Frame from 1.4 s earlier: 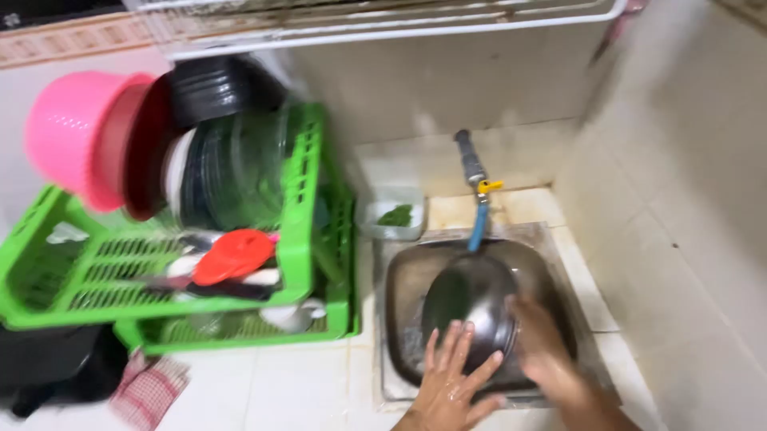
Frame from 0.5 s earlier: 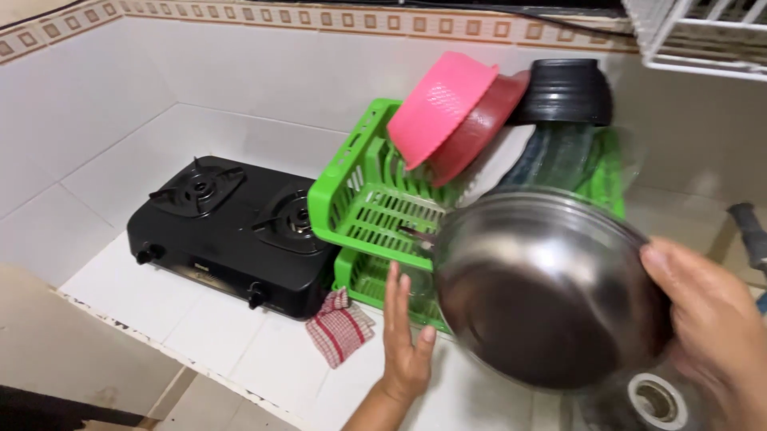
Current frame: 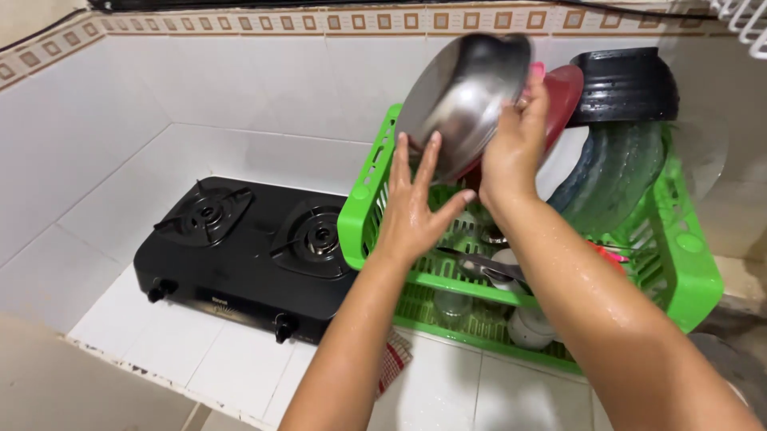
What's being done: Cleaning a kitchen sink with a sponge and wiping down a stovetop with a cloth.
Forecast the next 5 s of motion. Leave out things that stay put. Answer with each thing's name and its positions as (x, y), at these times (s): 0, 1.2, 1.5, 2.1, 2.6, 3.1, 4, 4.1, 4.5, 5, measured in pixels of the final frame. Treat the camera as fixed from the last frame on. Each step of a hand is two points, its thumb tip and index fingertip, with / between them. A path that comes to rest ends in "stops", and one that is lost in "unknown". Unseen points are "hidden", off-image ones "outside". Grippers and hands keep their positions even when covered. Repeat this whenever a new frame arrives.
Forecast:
stainless steel bowl: (461, 103) (428, 157) (428, 157) hidden hidden hidden hidden hidden hidden hidden
green scouring sponge: (686, 261) (686, 261) (686, 261) (686, 261) (686, 261) (686, 261) outside outside outside outside
left hand: (474, 198)/(435, 132) (405, 397)/(409, 372) (394, 398)/(396, 377) (567, 426)/(557, 394) (588, 391)/(545, 373) (600, 405)/(560, 394) (609, 418)/(571, 414) (611, 411)/(568, 401) (605, 411)/(560, 396) (601, 402)/(556, 387)
right hand: (505, 104)/(528, 69) (482, 404)/(492, 372) (628, 415)/(636, 403) outside outside outside outside (755, 364)/(746, 346) outside outside

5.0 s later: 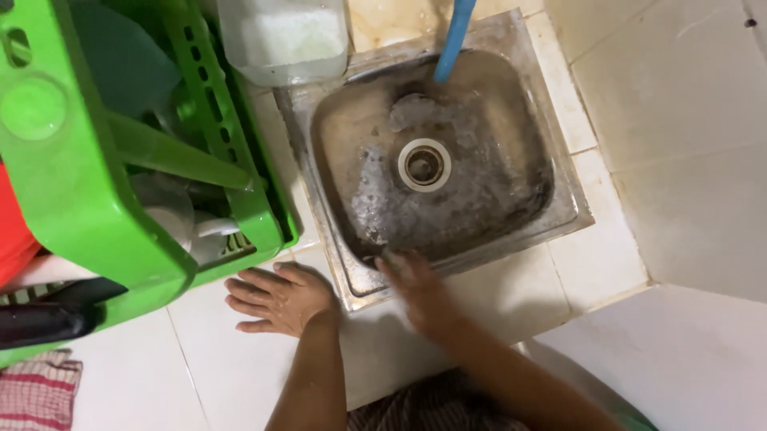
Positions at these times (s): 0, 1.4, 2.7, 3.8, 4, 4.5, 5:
green scouring sponge: (395, 262) (558, 124) outside (352, 220) (335, 180) (451, 272) (501, 265)
left hand: (278, 265)/(238, 272) (283, 265)/(244, 275) (295, 260)/(282, 277) (304, 263)/(279, 274) (303, 263)/(283, 273) (300, 263)/(269, 269) (298, 266)/(260, 271)
right hand: (408, 297)/(384, 260) (562, 138)/(553, 117) outside (353, 214)/(337, 220) (343, 185)/(323, 180) (469, 276)/(460, 289) (510, 265)/(496, 268)

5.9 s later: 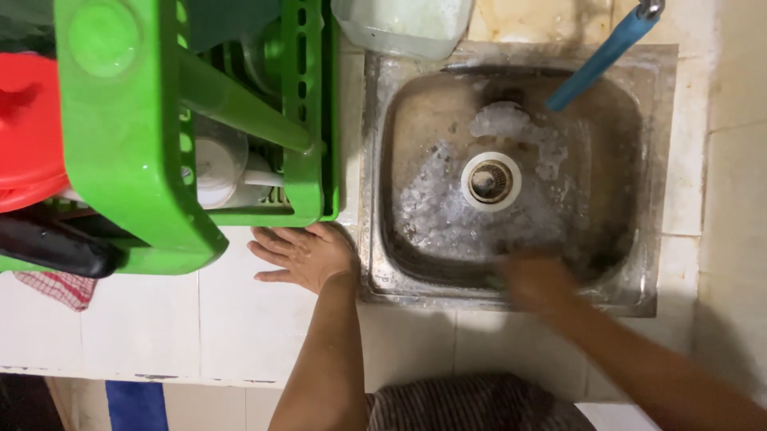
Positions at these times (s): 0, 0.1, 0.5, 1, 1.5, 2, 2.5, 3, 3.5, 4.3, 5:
green scouring sponge: (503, 279) (429, 261) (492, 270) (358, 175) (427, 277) (394, 249) (448, 258) (608, 175) (625, 132) (577, 47) (593, 153)
left hand: (307, 223)/(267, 220) (305, 222)/(264, 221) (303, 221)/(267, 221) (304, 219)/(261, 223) (300, 217)/(256, 216) (303, 211)/(261, 209) (301, 203)/(258, 205) (299, 209)/(259, 211) (302, 201)/(263, 209) (303, 204)/(273, 211) (298, 211)/(259, 215)
right hand: (506, 265)/(510, 272) (426, 275)/(427, 278) (508, 301)/(480, 271) (371, 197)/(349, 186) (445, 302)/(422, 280) (416, 283)/(410, 262) (444, 262)/(449, 268) (607, 217)/(596, 188) (626, 157)/(636, 121) (613, 60)/(645, 19) (599, 170)/(605, 167)

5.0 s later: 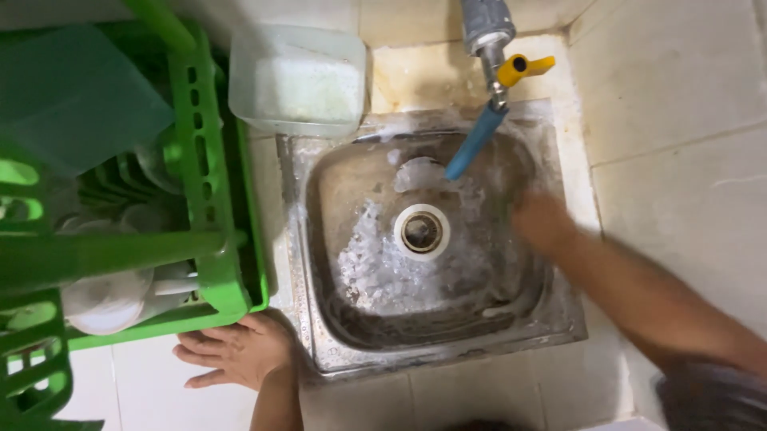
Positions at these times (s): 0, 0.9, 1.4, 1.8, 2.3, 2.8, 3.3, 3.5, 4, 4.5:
green scouring sponge: (513, 201) (358, 308) (385, 325) (333, 288) (340, 169) (334, 219) (330, 255) (328, 249) (321, 240) (339, 177)
right hand: (521, 216)/(526, 212) (374, 340)/(366, 321) (387, 333)/(379, 326) (332, 293)/(328, 276) (353, 189)/(343, 180) (338, 217)/(334, 213) (327, 251)/(323, 224) (328, 252)/(320, 236) (325, 246)/(311, 225) (371, 192)/(361, 181)

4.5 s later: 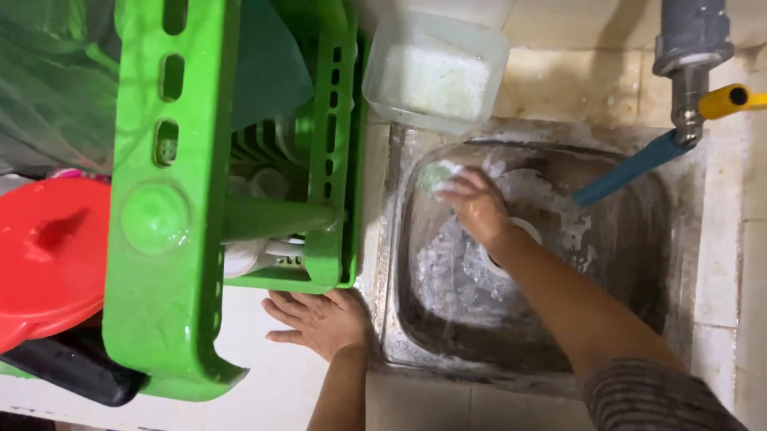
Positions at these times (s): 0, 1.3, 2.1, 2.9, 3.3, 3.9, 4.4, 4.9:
green scouring sponge: (437, 178) (468, 174) (600, 199) (550, 170) (475, 177) (425, 202) (466, 194) (428, 178)
right hand: (466, 200)/(457, 187) (499, 184)/(484, 173) (621, 201)/(612, 193) (562, 181)/(554, 165) (493, 191)/(479, 184) (436, 225)/(435, 215) (460, 249)/(455, 242) (436, 208)/(440, 197)

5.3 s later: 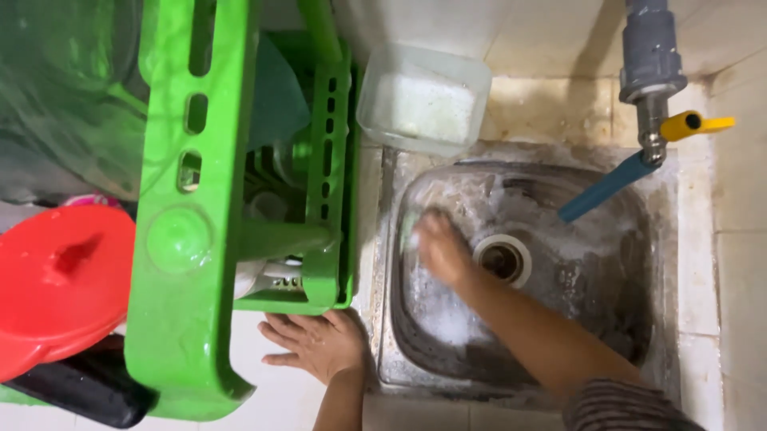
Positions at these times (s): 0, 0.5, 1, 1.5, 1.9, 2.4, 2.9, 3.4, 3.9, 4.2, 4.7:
green scouring sponge: (412, 230) (407, 252) (399, 254) (423, 285) (553, 240) (531, 224) (524, 221) (481, 296) (533, 230) (476, 330) (425, 327)
left hand: (323, 303)/(282, 304) (323, 302)/(285, 304) (322, 303)/(283, 305) (323, 304)/(287, 305) (322, 302)/(284, 306) (318, 304)/(278, 307) (316, 302)/(274, 304) (317, 305)/(276, 308) (315, 304)/(273, 305) (311, 303)/(268, 303) (308, 295)/(265, 295)
right hand: (421, 247)/(417, 240) (409, 263)/(407, 248) (402, 265)/(402, 248) (438, 292)/(436, 289) (560, 255)/(562, 249) (539, 246)/(538, 240) (528, 242)/(529, 235) (498, 307)/(488, 300) (550, 250)/(550, 246) (500, 345)/(494, 323) (414, 347)/(423, 348)

